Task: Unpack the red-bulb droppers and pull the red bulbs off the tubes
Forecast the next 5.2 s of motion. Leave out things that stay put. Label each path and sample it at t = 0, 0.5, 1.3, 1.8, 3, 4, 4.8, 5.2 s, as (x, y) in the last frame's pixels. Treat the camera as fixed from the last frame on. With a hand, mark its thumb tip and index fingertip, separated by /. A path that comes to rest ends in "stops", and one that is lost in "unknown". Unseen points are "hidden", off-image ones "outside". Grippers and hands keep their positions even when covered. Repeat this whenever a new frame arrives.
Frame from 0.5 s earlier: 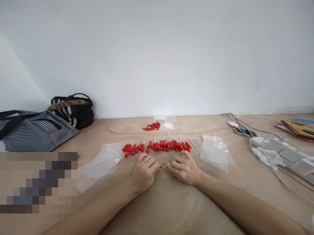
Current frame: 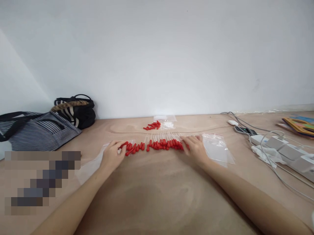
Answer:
clear dropper tube: (184, 140) (196, 143) hidden hidden hidden hidden hidden hidden
red dropper bulb: hidden hidden (187, 148) (186, 144) (159, 165) (119, 144) (121, 150) (121, 150)
clear dropper tube: hidden hidden (183, 140) (184, 134) (165, 165) (193, 138) hidden hidden
left hand: (126, 146)/(129, 144) (152, 159)/(151, 158) (160, 164)/(161, 166) (161, 163)/(162, 164) (161, 164)/(160, 166) (120, 146)/(122, 142) (158, 165)/(160, 166) (159, 166)/(159, 168)
right hand: (185, 142)/(180, 138) (199, 141)/(196, 141) (186, 151)/(182, 146) (183, 145)/(181, 142) (166, 163)/(169, 165) (194, 137)/(191, 137) (183, 142)/(183, 140) (176, 145)/(178, 145)

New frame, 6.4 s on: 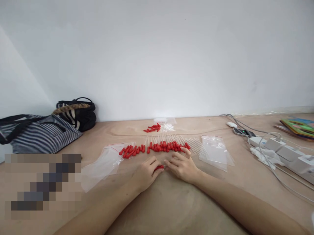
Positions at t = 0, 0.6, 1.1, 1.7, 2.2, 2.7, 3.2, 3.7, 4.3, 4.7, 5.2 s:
red dropper bulb: (159, 167) (149, 156) (120, 150) hidden hidden hidden hidden hidden hidden hidden hidden
clear dropper tube: (166, 168) (175, 151) (198, 141) hidden hidden hidden hidden hidden hidden hidden hidden
red dropper bulb: hidden hidden hidden hidden (174, 143) (155, 158) (162, 169) (156, 161) (154, 159) (120, 147) hidden
clear dropper tube: hidden hidden hidden hidden (173, 134) (161, 149) (167, 170) (198, 139) (196, 142) hidden hidden
left hand: (162, 168)/(160, 171) (147, 156)/(149, 156) (126, 148)/(125, 147) (151, 162)/(152, 163) (152, 160)/(154, 162) (158, 159)/(159, 162) (161, 169)/(161, 173) (156, 162)/(158, 163) (153, 161)/(156, 158) (122, 149)/(122, 147) (141, 148)/(139, 147)
right hand: (168, 164)/(166, 163) (181, 154)/(176, 151) (200, 142)/(197, 142) (181, 145)/(181, 141) (177, 146)/(174, 144) (165, 166)/(162, 161) (167, 167)/(170, 169) (197, 139)/(193, 136) (197, 142)/(196, 144) (193, 143)/(192, 141) (187, 146)/(185, 146)

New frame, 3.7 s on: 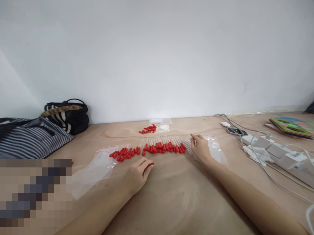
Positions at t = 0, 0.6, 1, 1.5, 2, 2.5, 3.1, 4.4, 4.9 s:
red dropper bulb: (151, 164) (150, 161) (114, 150) hidden hidden hidden hidden hidden hidden
clear dropper tube: hidden hidden hidden hidden hidden (161, 169) (162, 172) (191, 145) hidden
left hand: (152, 165)/(154, 166) (148, 164)/(151, 161) (116, 152)/(116, 151) (136, 150)/(135, 149) (140, 141)/(138, 145) (156, 170)/(155, 171) (155, 172)/(154, 177) (144, 154)/(141, 154) (137, 153)/(137, 154)
right hand: (192, 140)/(189, 137) (193, 143)/(191, 144) (188, 144)/(188, 142) (182, 147)/(181, 147) (181, 147)/(179, 147) (162, 174)/(160, 166) (167, 171)/(168, 176) (192, 144)/(191, 145) (181, 150)/(179, 145)

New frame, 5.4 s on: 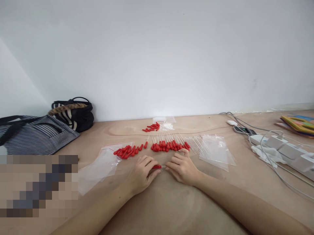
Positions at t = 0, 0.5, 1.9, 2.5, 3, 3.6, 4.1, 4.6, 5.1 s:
red dropper bulb: (157, 167) (146, 160) hidden hidden hidden hidden hidden hidden hidden
clear dropper tube: (165, 168) (173, 161) (199, 144) hidden hidden hidden hidden hidden hidden
red dropper bulb: (146, 145) (146, 145) hidden (154, 164) (159, 171) hidden hidden hidden hidden
clear dropper tube: (149, 138) (149, 138) hidden (165, 164) (165, 171) (182, 147) (199, 142) hidden hidden
left hand: (158, 169)/(158, 168) (146, 160)/(148, 162) (147, 142)/(145, 143) (154, 163)/(153, 166) (158, 170)/(157, 175) (137, 147)/(138, 148) (142, 144)/(140, 146) (160, 144)/(154, 150) (160, 143)/(155, 148)
right hand: (168, 167)/(167, 167) (174, 162)/(173, 164) (201, 141)/(199, 141) (175, 163)/(173, 150) (168, 170)/(170, 173) (184, 151)/(180, 150) (201, 144)/(198, 144) (197, 144)/(196, 143) (194, 144)/(194, 141)

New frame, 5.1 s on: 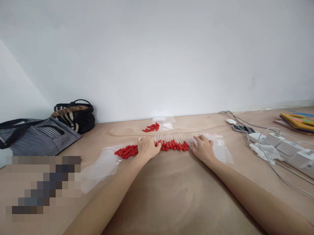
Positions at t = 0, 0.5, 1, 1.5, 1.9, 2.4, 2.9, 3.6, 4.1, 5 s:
red dropper bulb: hidden (149, 156) (157, 167) (149, 163) (134, 150) hidden hidden hidden hidden hidden
clear dropper tube: hidden (163, 148) (164, 167) (171, 163) (184, 144) (198, 142) hidden hidden hidden hidden
red dropper bulb: hidden hidden hidden hidden hidden hidden hidden hidden (154, 138) (149, 166)
clear dropper tube: hidden hidden hidden hidden hidden hidden hidden hidden (159, 132) (169, 165)
left hand: (160, 143)/(155, 148) (148, 156)/(146, 160) (159, 168)/(159, 169) (150, 164)/(152, 167) (136, 151)/(138, 146) (136, 150)/(134, 148) (144, 150)/(143, 149) (156, 139)/(153, 142) (156, 138)/(154, 142) (151, 166)/(152, 172)
right hand: (193, 143)/(193, 140) (181, 151)/(178, 144) (167, 167)/(165, 167) (173, 162)/(171, 165) (185, 147)/(180, 144) (199, 142)/(195, 140) (196, 144)/(194, 144) (191, 143)/(190, 144) (190, 144)/(188, 144) (170, 165)/(170, 167)

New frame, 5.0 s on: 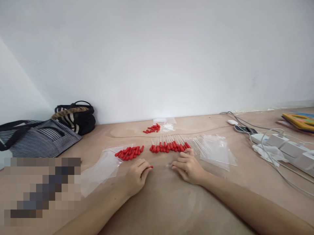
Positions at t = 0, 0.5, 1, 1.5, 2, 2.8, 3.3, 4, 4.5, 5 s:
red dropper bulb: (150, 168) (131, 147) hidden hidden hidden hidden hidden hidden hidden hidden
clear dropper tube: (171, 166) (195, 139) (196, 143) hidden hidden hidden hidden hidden hidden hidden
red dropper bulb: hidden hidden hidden hidden hidden (161, 168) (160, 164) (153, 162) (128, 140) (128, 145)
clear dropper tube: hidden hidden hidden hidden hidden (167, 167) (167, 164) (172, 163) (195, 137) (201, 141)
left hand: (153, 168)/(153, 174) (133, 148)/(134, 145) (143, 151)/(142, 151) (156, 145)/(151, 151) (155, 146)/(152, 151) (160, 168)/(158, 170) (161, 165)/(162, 166) (154, 162)/(157, 165) (129, 141)/(128, 140) (129, 140)/(129, 143)
right hand: (172, 167)/(172, 169) (196, 141)/(192, 139) (196, 143)/(193, 143) (194, 143)/(192, 144) (193, 144)/(191, 144) (169, 167)/(168, 166) (169, 165)/(167, 164) (175, 163)/(173, 164) (199, 140)/(196, 138) (201, 139)/(199, 141)

